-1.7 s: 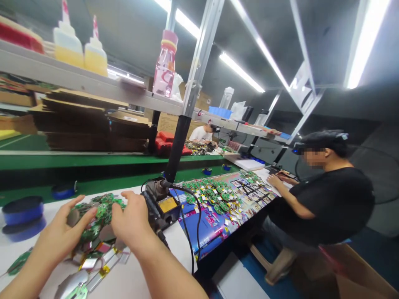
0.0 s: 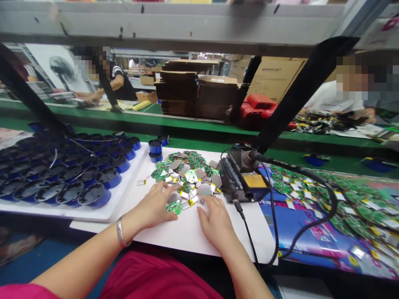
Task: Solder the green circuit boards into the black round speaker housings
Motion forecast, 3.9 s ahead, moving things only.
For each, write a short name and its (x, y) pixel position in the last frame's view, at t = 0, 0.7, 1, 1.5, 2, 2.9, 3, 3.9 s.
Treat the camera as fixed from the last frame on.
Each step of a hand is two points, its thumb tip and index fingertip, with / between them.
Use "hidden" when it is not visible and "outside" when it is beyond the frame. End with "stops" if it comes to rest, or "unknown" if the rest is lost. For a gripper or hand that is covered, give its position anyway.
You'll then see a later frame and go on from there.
black and blue round speaker housing: hidden hidden (95, 194) (99, 187) (126, 183) (139, 176) (141, 179) (164, 189)
left hand: (174, 212)/(178, 186) (163, 186)/(165, 174) (159, 193)/(162, 178) (120, 192)/(106, 172) (128, 189)/(121, 175) (136, 182)/(145, 175) (139, 186)/(146, 176) (143, 196)/(143, 175)
right hand: (202, 206)/(200, 197) (189, 213)/(185, 207) (194, 206)/(192, 197) unknown

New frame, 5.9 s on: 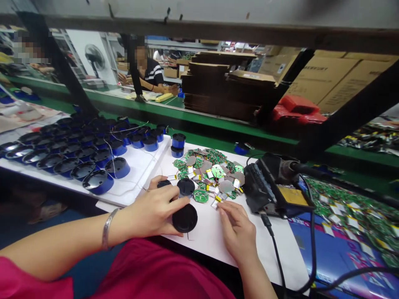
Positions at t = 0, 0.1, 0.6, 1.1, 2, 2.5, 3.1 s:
black and blue round speaker housing: (185, 218) (187, 223) (192, 209) stops
round green circuit board: (201, 196) (201, 196) (208, 194) (241, 209) (212, 207) (217, 218) (217, 218)
left hand: (185, 232)/(188, 203) (188, 230)/(190, 207) (184, 223)/(187, 195) (184, 216)/(183, 188) (198, 211)/(197, 189) (202, 184)/(201, 185) (207, 174)/(203, 176)
right hand: (222, 211)/(217, 206) (218, 211)/(214, 205) (216, 201)/(209, 198) (245, 221)/(240, 215) (220, 215)/(217, 217) (235, 220)/(231, 219) (242, 224)/(237, 219)

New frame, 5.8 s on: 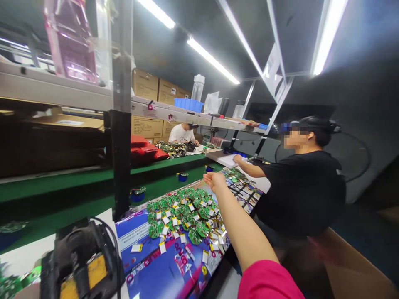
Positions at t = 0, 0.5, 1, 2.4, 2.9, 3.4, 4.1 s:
right hand: (208, 167)/(207, 169) (211, 185)/(214, 188) unknown

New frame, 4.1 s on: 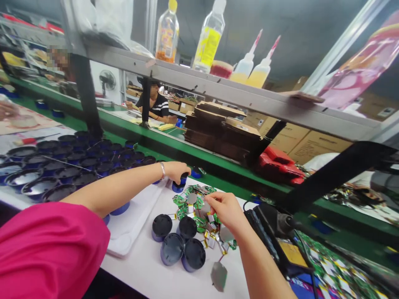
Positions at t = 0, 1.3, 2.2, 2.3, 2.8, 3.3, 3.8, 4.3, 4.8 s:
black and blue round speaker housing: (194, 254) (194, 254) (194, 254) (194, 254) (194, 254) (194, 254) (196, 266) (227, 276) (233, 288)
round green circuit board: (219, 276) (219, 276) (219, 276) (219, 276) (219, 276) (219, 276) (231, 278) (283, 287) (254, 283)
long silver solder wire: (195, 184) (181, 169) (197, 181) (198, 184) (151, 161) (146, 166) stops
left hand: (178, 185)/(190, 176) (162, 162)/(170, 159) (180, 173)/(183, 171) (180, 173)/(183, 171) (187, 182)/(194, 178) (185, 272)/(198, 242) (194, 284)/(201, 256) (244, 293)/(237, 253) (246, 268)/(247, 265)
right hand: (205, 197)/(203, 204) (198, 183)/(201, 190) (221, 199)/(220, 204) (226, 206)/(224, 211) (243, 255)/(237, 257) (275, 265)/(274, 260) (233, 289)/(228, 279) (298, 295)/outside (268, 293)/(259, 283)

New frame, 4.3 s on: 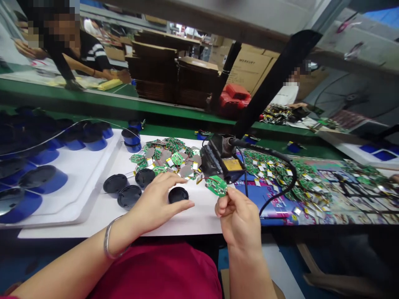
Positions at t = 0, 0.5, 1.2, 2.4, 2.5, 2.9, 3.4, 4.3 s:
black and blue round speaker housing: (178, 197) (178, 201) (178, 199) (177, 208) stops
round green circuit board: (216, 186) (193, 192) (206, 181) (181, 202) stops
left hand: (191, 201)/(187, 179) (187, 185)/(191, 183) (179, 213)/(181, 181) (181, 196)/(186, 197) (182, 196)/(186, 198) (181, 198)/(184, 202) (181, 195)/(183, 200) (180, 192)/(184, 197)
right hand: (226, 186)/(224, 199) (202, 194)/(199, 190) (211, 184)/(213, 185) (187, 198)/(187, 196) (186, 197)/(186, 194) (187, 195)/(187, 200) (188, 191)/(188, 198) (182, 192)/(183, 193)

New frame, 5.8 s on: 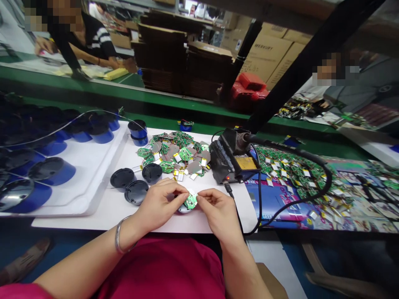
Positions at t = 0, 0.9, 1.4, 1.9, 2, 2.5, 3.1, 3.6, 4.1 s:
black soldering iron: (256, 140) (259, 139) (247, 175) (237, 170) (224, 166) (251, 171) (289, 173) (294, 178) (300, 178)
left hand: (188, 193)/(188, 197) (189, 204)/(190, 209) stops
right hand: (196, 196)/(197, 195) (283, 123)/(266, 130) (259, 175)/(253, 179) (245, 168)/(238, 169) (229, 166)/(227, 165) (264, 172)/(261, 173) (297, 170)/(295, 174) (296, 182)/(296, 175) (310, 172)/(310, 184)

